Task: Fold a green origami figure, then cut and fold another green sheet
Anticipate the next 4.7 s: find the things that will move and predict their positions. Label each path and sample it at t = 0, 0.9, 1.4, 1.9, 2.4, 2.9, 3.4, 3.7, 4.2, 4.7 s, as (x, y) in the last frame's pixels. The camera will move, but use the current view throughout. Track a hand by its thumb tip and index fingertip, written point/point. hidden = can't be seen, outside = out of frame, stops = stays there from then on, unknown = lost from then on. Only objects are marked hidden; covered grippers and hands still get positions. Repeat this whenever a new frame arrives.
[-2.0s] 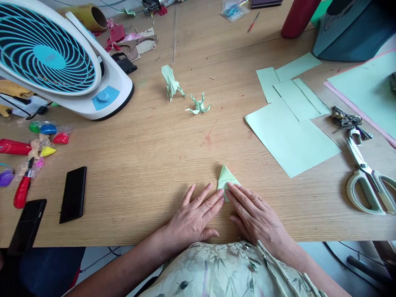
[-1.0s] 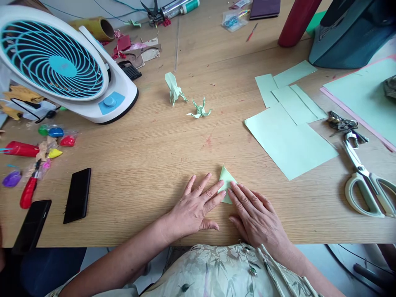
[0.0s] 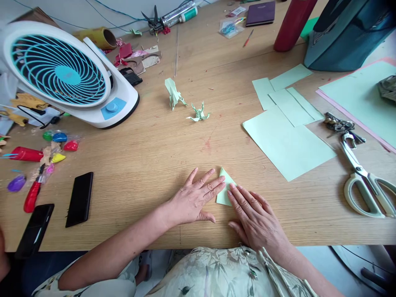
folded green paper triangle: (226, 187) (226, 188) (226, 189) (229, 190) (242, 202) (248, 214) (239, 215) (236, 213) (236, 215) (234, 221)
left hand: (218, 225)/(226, 186) (216, 207)/(227, 175) (224, 198)/(223, 163) (222, 196)/(221, 192) (234, 200)/(230, 196) (244, 202)/(242, 200) (243, 200)/(240, 205) (236, 197)/(235, 204) (237, 198)/(232, 206) (236, 199)/(232, 209)

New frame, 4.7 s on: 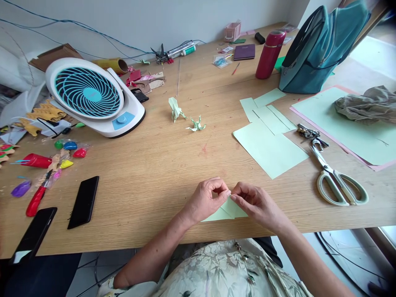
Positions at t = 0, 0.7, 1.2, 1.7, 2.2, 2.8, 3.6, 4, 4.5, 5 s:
folded green paper triangle: (226, 210) (228, 212) (221, 200) (221, 193) (223, 192) (239, 201) (243, 197) (242, 196) (242, 203) (231, 199)
left hand: (228, 192)/(225, 199) (229, 196)/(225, 202) (222, 182)/(216, 189) (220, 180)/(214, 187) (219, 177)/(214, 185) (228, 187)/(224, 194) (224, 184)/(220, 189) (224, 184)/(218, 190) (225, 186)/(218, 192) (212, 188)/(210, 192)
right hand: (230, 196)/(236, 204) (230, 201)/(235, 208) (234, 200)/(240, 209) (243, 197)/(252, 208) (247, 202)/(262, 213) (244, 190)/(250, 199) (252, 189)/(247, 182) (252, 189)/(246, 183) (237, 191)/(233, 191) (234, 192)/(237, 197)

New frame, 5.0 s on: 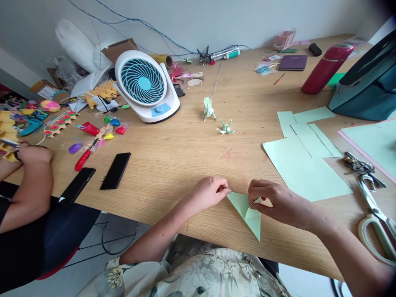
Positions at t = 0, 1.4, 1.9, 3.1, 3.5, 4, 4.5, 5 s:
folded green paper triangle: (248, 209) (255, 218) (253, 221) (251, 217) (252, 212) stops
left hand: (230, 192)/(226, 195) (248, 215)/(247, 211) (250, 209)/(244, 209) (245, 206)/(241, 204) (245, 207)/(240, 206) (241, 202)/(237, 202) (238, 200)/(235, 199) (238, 198)/(233, 197)
right hand: (254, 203)/(255, 209) (270, 212)/(266, 217) (257, 225)/(257, 217) (253, 210)/(257, 217) (260, 210)/(260, 219) (255, 208)/(260, 216) (253, 207)/(260, 216) (255, 202)/(260, 209)

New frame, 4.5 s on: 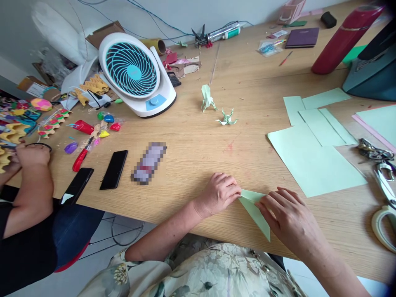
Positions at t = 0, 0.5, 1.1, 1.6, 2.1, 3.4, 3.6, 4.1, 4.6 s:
folded green paper triangle: (255, 206) (258, 207) (259, 206) (258, 207) (259, 211) (264, 214) (264, 213) (260, 211) (261, 210)
left hand: (242, 195)/(239, 194) (242, 193)/(236, 192) (243, 190)/(238, 189) (245, 199)/(243, 192) (245, 200)/(244, 198) (250, 194)/(245, 193) (251, 192)/(244, 190) (244, 184)/(244, 186) (243, 191)/(241, 193)
right hand: (259, 203)/(266, 212) (260, 198)/(265, 205) (265, 193)/(266, 200) (266, 199)/(263, 201) (264, 201)/(263, 200) (268, 210)/(276, 219) (269, 212)/(280, 220) (267, 212)/(274, 220) (265, 207)/(271, 212)

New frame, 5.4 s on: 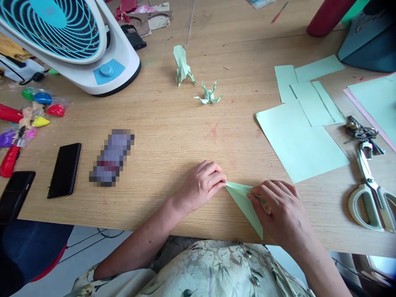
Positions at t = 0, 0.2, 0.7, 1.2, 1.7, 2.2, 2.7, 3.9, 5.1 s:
left hand: (227, 183)/(224, 185) (227, 182)/(224, 184) (226, 182)/(224, 184) (227, 182)/(224, 184) (226, 181)/(224, 183) (227, 179)/(224, 183) (225, 177)/(224, 182) (225, 179)/(225, 180) (216, 193)/(226, 180)
right hand: (252, 195)/(254, 200) (251, 195)/(254, 201) (252, 193)/(255, 199) (251, 193)/(254, 200) (253, 191)/(256, 201) (254, 188)/(256, 193) stops

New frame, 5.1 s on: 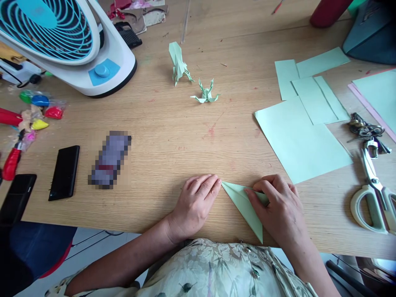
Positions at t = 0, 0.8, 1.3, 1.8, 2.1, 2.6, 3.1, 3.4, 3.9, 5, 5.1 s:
folded green paper triangle: (246, 203) (246, 202) (248, 203) (248, 203) (248, 203) (250, 204) (249, 204) (249, 205) (248, 205) (254, 207) (252, 207)
left hand: (214, 195)/(223, 182) (213, 196)/(223, 181) (226, 212)/(234, 190) (230, 221)/(237, 193) (230, 222)/(236, 193) (231, 223)/(235, 190) (235, 224)/(235, 189) (235, 223)/(236, 189) (235, 222)/(237, 189) (240, 201)/(239, 189) (241, 200)/(241, 189)
right hand: (250, 188)/(255, 194) (251, 188)/(255, 195) (251, 187)/(255, 194) (251, 188)/(255, 194) (254, 187)/(257, 193) (254, 186)/(256, 193) (258, 187)/(257, 191) (258, 188)/(254, 189) (246, 213)/(236, 196) (266, 217)/(269, 208) (259, 215)/(265, 211)

